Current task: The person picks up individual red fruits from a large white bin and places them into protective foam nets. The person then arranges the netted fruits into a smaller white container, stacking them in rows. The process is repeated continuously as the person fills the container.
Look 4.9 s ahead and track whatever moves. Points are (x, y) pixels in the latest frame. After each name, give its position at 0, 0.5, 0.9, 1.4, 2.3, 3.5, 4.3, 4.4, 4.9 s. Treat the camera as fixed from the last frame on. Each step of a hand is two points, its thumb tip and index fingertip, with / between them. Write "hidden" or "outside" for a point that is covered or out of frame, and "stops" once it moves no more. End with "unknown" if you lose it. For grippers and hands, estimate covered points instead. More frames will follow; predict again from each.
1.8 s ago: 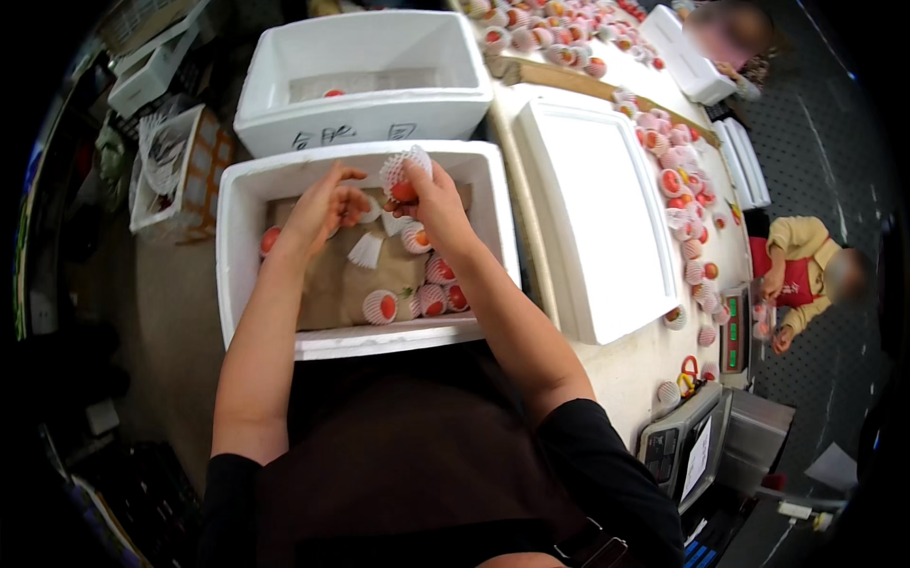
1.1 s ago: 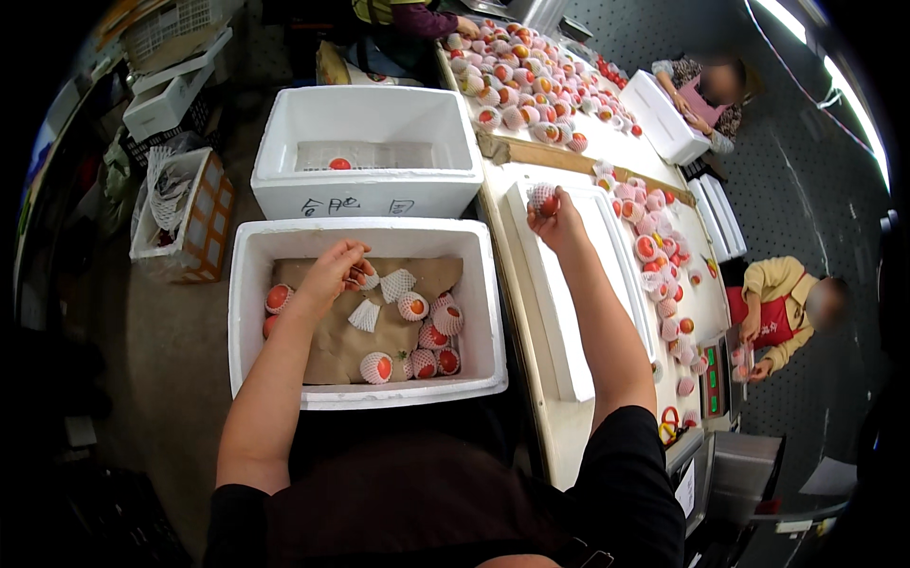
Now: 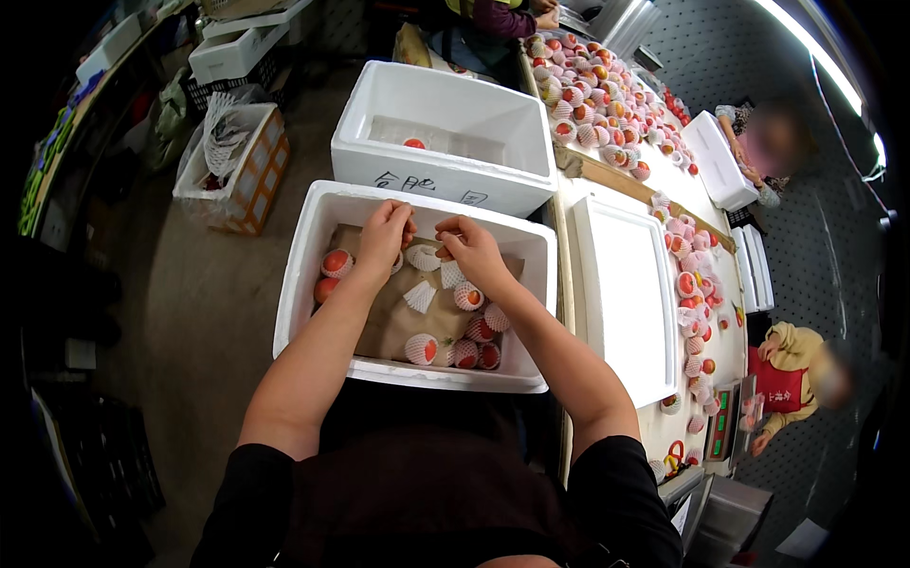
red-orange tomato with green top: (326, 290) (326, 290) (326, 293) (440, 261) (422, 221) (432, 228) (471, 241) (471, 246) (460, 246)
white foam net: (419, 297) (419, 297) (419, 297) (419, 297) (415, 304) (446, 275) (483, 224) (466, 221) (456, 230)
left hand: (407, 208)/(412, 217) (495, 294)/(487, 292) (486, 270)/(477, 269) (405, 207)/(418, 218) (430, 220)/(424, 207) (428, 220)/(443, 216) (424, 214)/(441, 235) (429, 221)/(441, 240) (446, 238)/(433, 236)
right hand: (444, 235)/(439, 230) (379, 286)/(374, 261) (330, 300)/(334, 286) (465, 246)/(432, 255) (424, 305)/(429, 290) (464, 261)/(442, 263) (474, 246)/(475, 226) (487, 244)/(471, 225) (453, 251)/(470, 225)

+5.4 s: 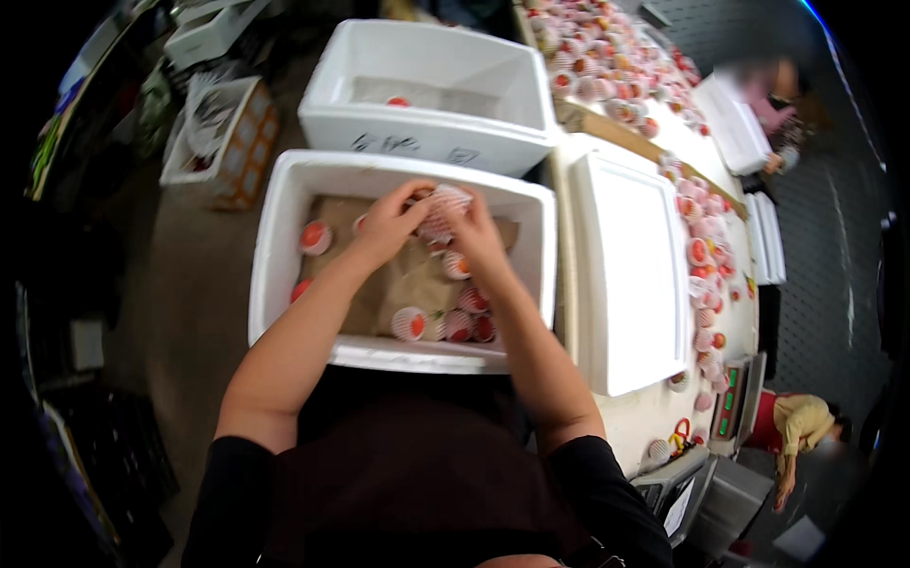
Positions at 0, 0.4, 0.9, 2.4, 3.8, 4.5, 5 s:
red-orange tomato with green top: (445, 212) (603, 147) hidden hidden hidden hidden hidden
white foam net: (445, 209) (604, 144) hidden hidden hidden hidden hidden
small tomato in white foam net: hidden hidden hidden (435, 208) (431, 203) (422, 210) (564, 209)
left hand: (427, 197)/(435, 190) (411, 188)/(421, 192) (400, 184)/(407, 187) (425, 194)/(418, 198) (434, 225)/(431, 175) (433, 216)/(429, 188) (410, 179)/(431, 197)
right hand: (450, 206)/(452, 188) (622, 130)/(605, 130) (606, 120)/(608, 113) (425, 215)/(450, 193) (457, 204)/(442, 201) (454, 211)/(462, 211) (597, 213)/(567, 205)

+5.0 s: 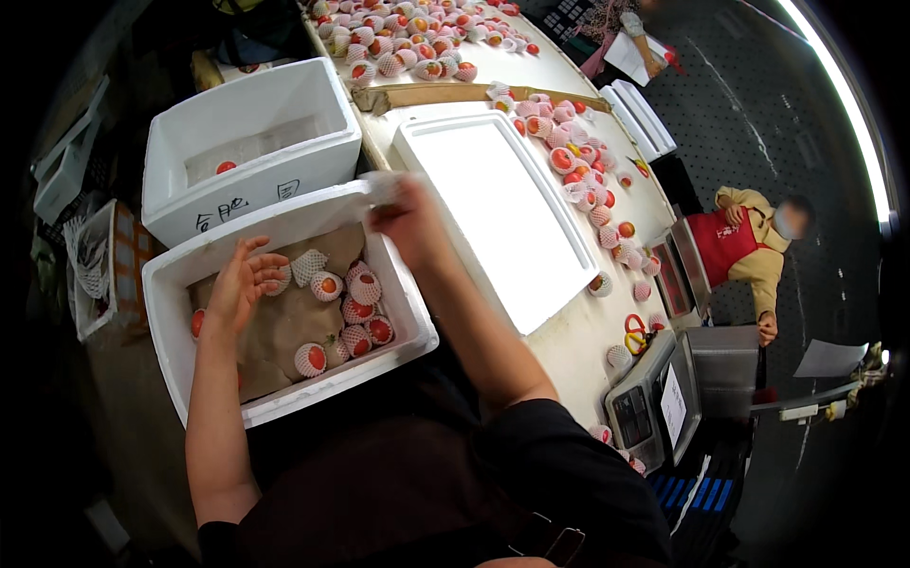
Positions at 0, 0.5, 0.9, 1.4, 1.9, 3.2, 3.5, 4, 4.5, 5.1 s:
orange-red tomato in foam net: (364, 288) (364, 288) (350, 283) (332, 277) (286, 263) (292, 248) (294, 253) (282, 256) (583, 204) hidden
left hand: (241, 237)/(270, 242) (224, 239)/(239, 236) (215, 239)/(224, 239) (256, 240)/(264, 246) (276, 250)/(278, 253) (293, 260)/(275, 230) (275, 249)/(291, 237) (282, 247)/(281, 244) (262, 244)/(277, 251) (223, 247)/(229, 250)
right hand: (413, 178)/(385, 185) (592, 211)/(579, 209) (339, 287)/(338, 276) (336, 288)/(331, 263) (281, 281)/(289, 236) (309, 232)/(297, 248) (313, 228)/(301, 246) (294, 259)/(303, 235) (594, 202)/(579, 203) (354, 250)/(349, 233)

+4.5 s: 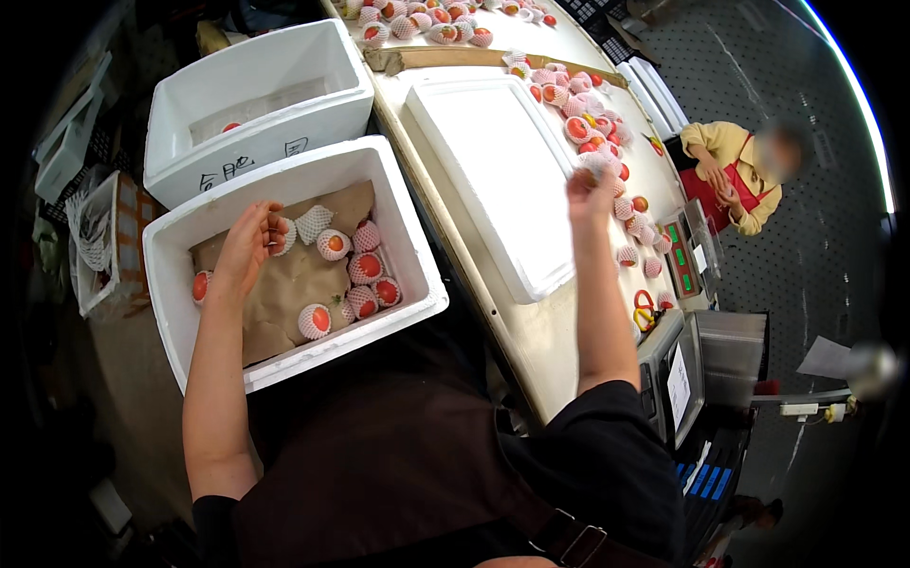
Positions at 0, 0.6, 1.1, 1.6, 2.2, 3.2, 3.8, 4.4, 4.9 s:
ring-shaped white foam net: (283, 236) (283, 236) (271, 309) (264, 344) (264, 344) hidden hidden hidden hidden
brown and white paper liner: (291, 281) (291, 281) (291, 281) (291, 281) (278, 257) (204, 243) (215, 220) (154, 423) (87, 316)
left hand: (263, 203)/(279, 210) (224, 210)/(230, 213) (227, 205)/(232, 210) (243, 203)/(247, 207) (251, 191)/(243, 188) (166, 252)/(162, 223) (255, 291)/(225, 246) (136, 441)/(129, 439) (88, 352)/(102, 345)
right hand: (605, 168)/(590, 169) (359, 207)/(353, 190) (288, 294)/(280, 277) (322, 222)/(345, 192) (331, 211)/(343, 206) (216, 268)/(215, 237) (221, 194)/(211, 181) (285, 219)/(278, 224) (297, 223)/(296, 231)

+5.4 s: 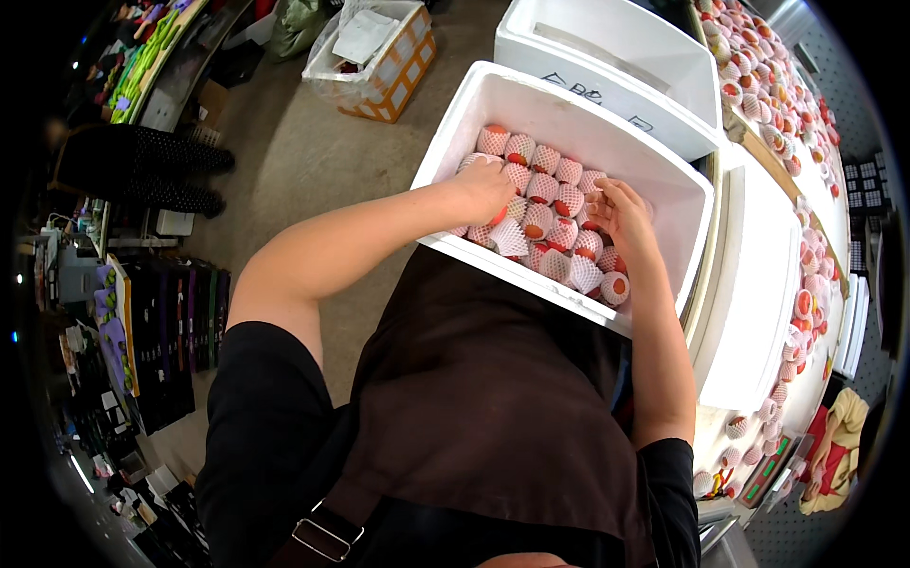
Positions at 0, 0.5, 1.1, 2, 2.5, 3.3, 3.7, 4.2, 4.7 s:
white foam net: (509, 239) (509, 239) (509, 239) (574, 163) (580, 172) (598, 157) (633, 157) (672, 77) (624, 61)
large red tomato: (493, 212) (542, 186) (612, 186) (628, 168) (606, 166) (588, 165) (630, 170) (672, 79) (623, 62)
left hand: (494, 210)/(503, 195) (538, 208)/(551, 174) (563, 198)/(562, 187) (571, 166)/(584, 159) (600, 154)/(605, 156) (599, 184)/(592, 147) (568, 118)/(584, 147) (548, 117)/(556, 128) (554, 123)/(558, 131)
right hand: (609, 183)/(598, 184) (599, 181)/(583, 182) (637, 170)/(595, 174) (638, 172)/(634, 149) (612, 176)/(630, 152) (617, 183)/(630, 176) (651, 166)/(619, 156) (680, 106)/(656, 112) (567, 208)/(575, 191)

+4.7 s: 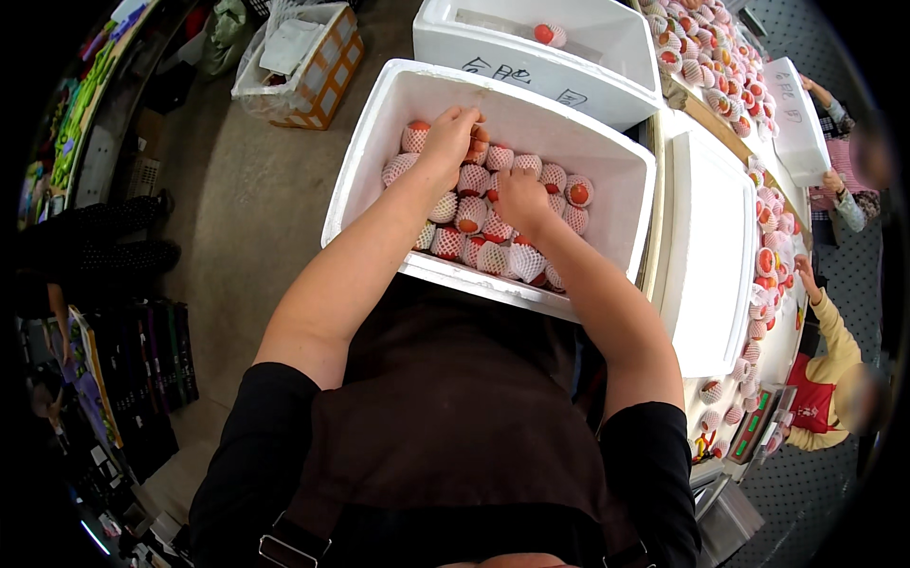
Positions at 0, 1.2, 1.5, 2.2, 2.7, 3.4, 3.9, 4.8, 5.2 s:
red tomato: (500, 187) (546, 155) (577, 155) (532, 153) (512, 147) (601, 38) (601, 38) hidden hidden
white foam net: (499, 186) (508, 153) (526, 167) (530, 133) (519, 154) (599, 36) (599, 36) hidden hidden
red tomato in foam net: (473, 180) (473, 180) (473, 180) (473, 180) (473, 180) (473, 180) (493, 157) (539, 158) (516, 142)
left hand: (476, 113)/(482, 120) (504, 120)/(520, 131) (516, 124)/(526, 144) (526, 135)/(541, 138) (530, 145)/(521, 131) (452, 95)/(463, 103) (472, 104)/(471, 109) (524, 164)/(539, 136) (517, 129)/(510, 125)
right hand: (502, 196)/(509, 179) (560, 155)/(546, 133) (601, 150)/(559, 141) (530, 164)/(554, 130) (542, 164)/(550, 151) (521, 119)/(521, 122) (494, 163)/(499, 146) (569, 137)/(553, 134) (521, 147)/(543, 129)

